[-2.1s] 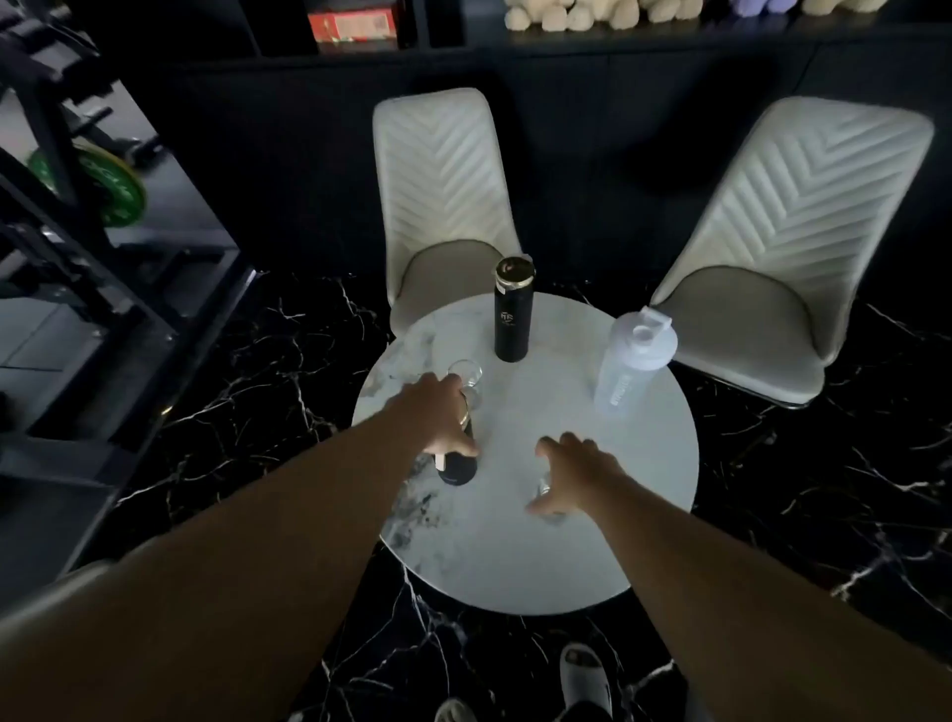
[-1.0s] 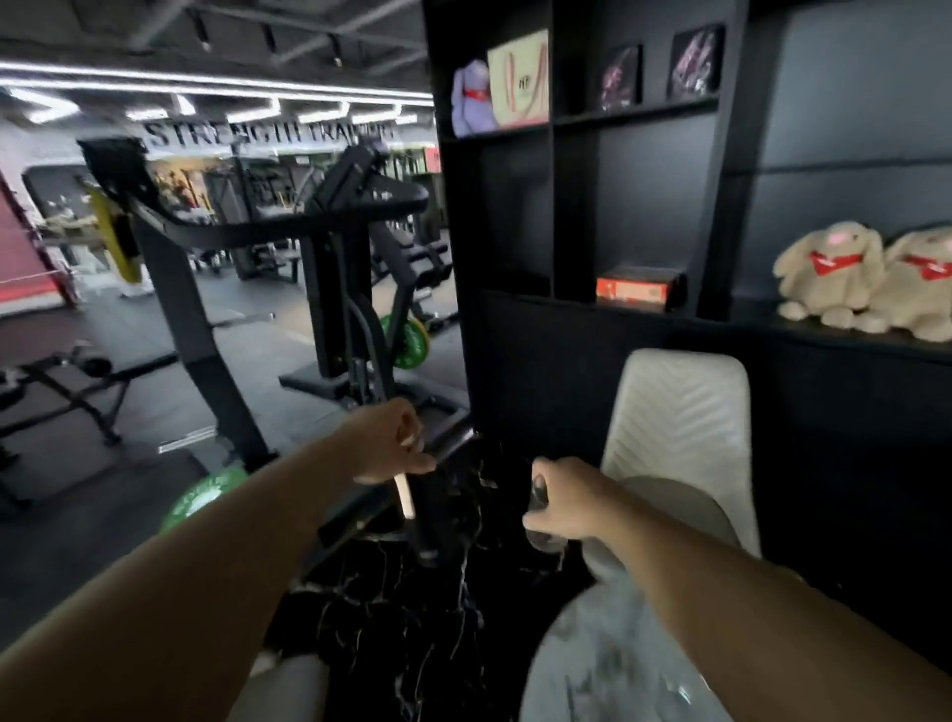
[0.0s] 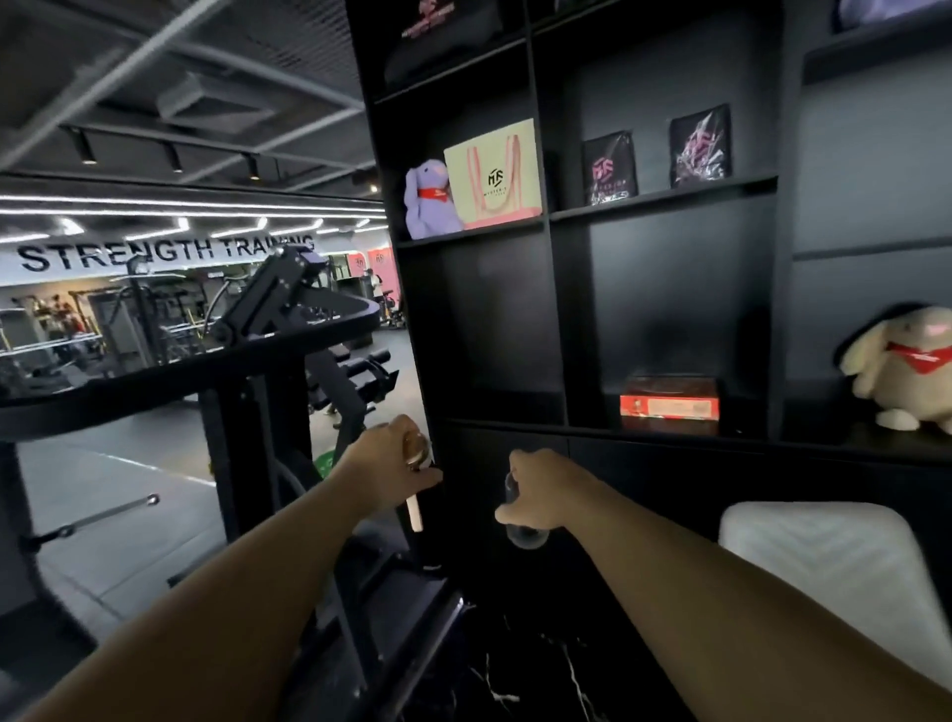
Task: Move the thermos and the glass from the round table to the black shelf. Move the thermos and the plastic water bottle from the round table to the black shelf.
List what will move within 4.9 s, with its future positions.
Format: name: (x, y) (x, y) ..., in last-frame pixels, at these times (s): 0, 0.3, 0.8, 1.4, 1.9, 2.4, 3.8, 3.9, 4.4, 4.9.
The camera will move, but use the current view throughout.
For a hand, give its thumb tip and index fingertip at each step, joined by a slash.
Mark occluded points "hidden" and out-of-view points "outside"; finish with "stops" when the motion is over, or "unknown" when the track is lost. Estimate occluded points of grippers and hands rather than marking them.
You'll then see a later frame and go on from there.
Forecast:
black thermos with gold lid: (424, 514) (445, 424) (453, 391) (486, 384) (483, 376) stops
small clear glass: (524, 520) (495, 420) (491, 393) (527, 387) stops
left hand: (442, 466)/(417, 440) (449, 396)/(433, 379) (458, 372)/(454, 358) (491, 370)/(487, 358) (488, 365)/(478, 346) (471, 353)/(471, 343) unknown
right hand: (497, 504)/(514, 479) (481, 420)/(492, 404) (482, 392)/(491, 383) (519, 388)/(527, 380) (519, 395)/(526, 379) (495, 373)/(509, 366) unknown

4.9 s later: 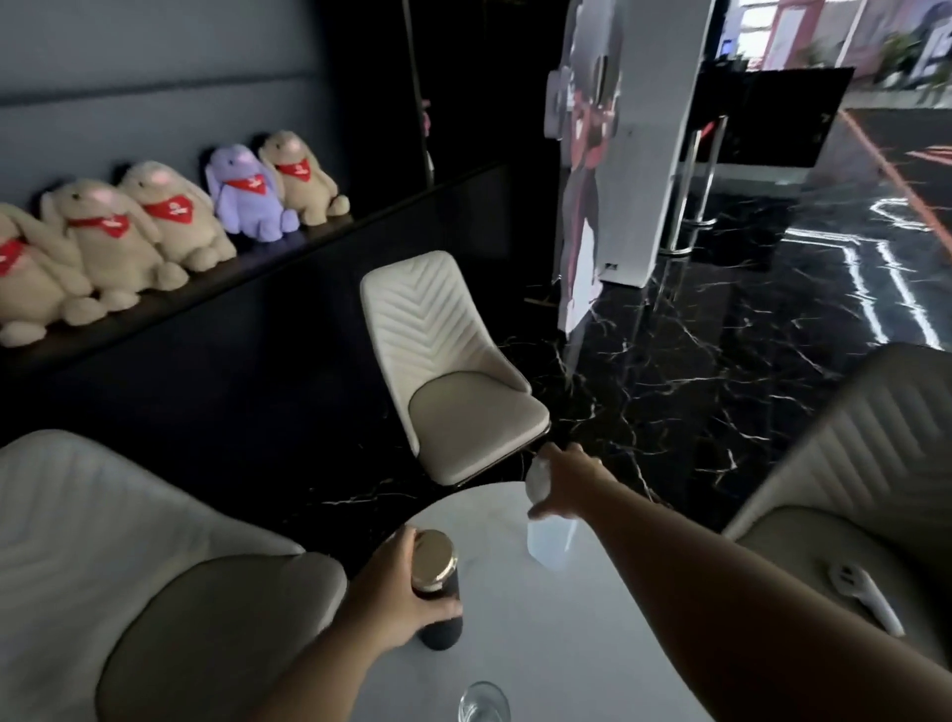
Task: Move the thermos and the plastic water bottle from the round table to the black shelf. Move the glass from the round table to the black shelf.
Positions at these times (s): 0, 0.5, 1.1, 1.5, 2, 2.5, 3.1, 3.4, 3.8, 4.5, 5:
black thermos with gold lid and logo: (437, 590) (333, 586) hidden hidden hidden hidden hidden hidden hidden hidden hidden
translucent plastic shaker bottle: (550, 518) (516, 515) outside hidden hidden outside outside outside outside outside outside
left hand: (462, 609)/(431, 551) (332, 576)/(286, 529) unknown
right hand: (528, 524)/(543, 458) (469, 517)/(477, 438) outside unknown

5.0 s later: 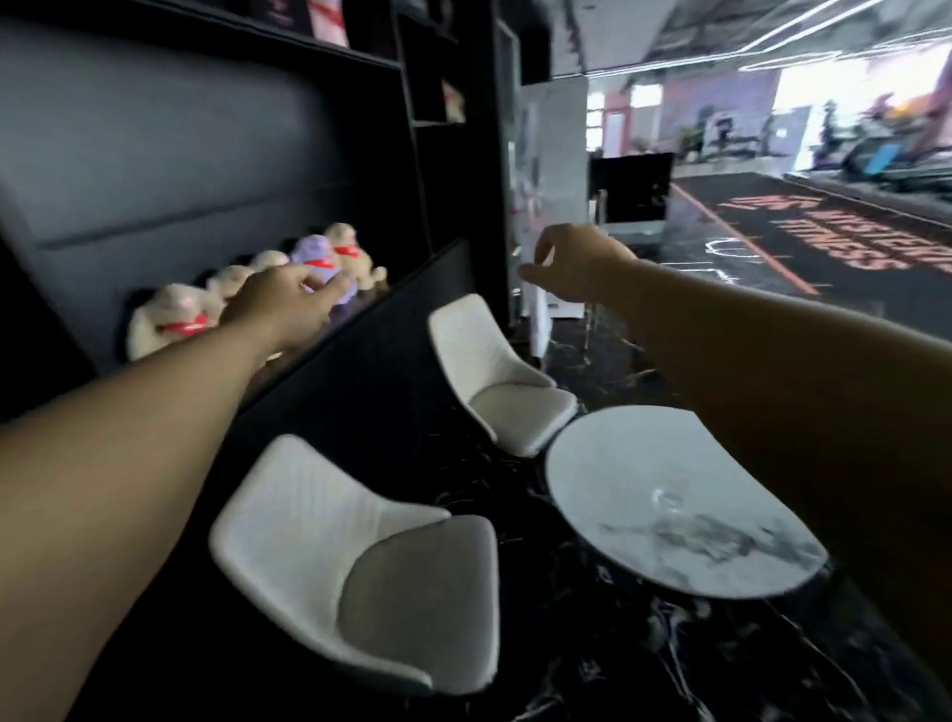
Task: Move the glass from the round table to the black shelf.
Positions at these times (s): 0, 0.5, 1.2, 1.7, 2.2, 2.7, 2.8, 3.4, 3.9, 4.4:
clear drinking glass: (666, 508) (666, 508) (666, 508) (646, 448) (562, 301) (361, 334) (261, 362) outside outside outside
left hand: (358, 271)/(344, 306) (603, 319)/(577, 341) (628, 345)/(605, 361) (624, 361)/(608, 392) (562, 265)/(574, 287) (342, 293)/(366, 304) (245, 316)/(276, 326) outside outside outside
right hand: (515, 273)/(537, 272) (690, 324)/(706, 322) (649, 473)/(653, 447) (651, 436)/(643, 422) (566, 298)/(561, 275) (347, 341)/(341, 314) (256, 369)/(249, 335) outside outside outside

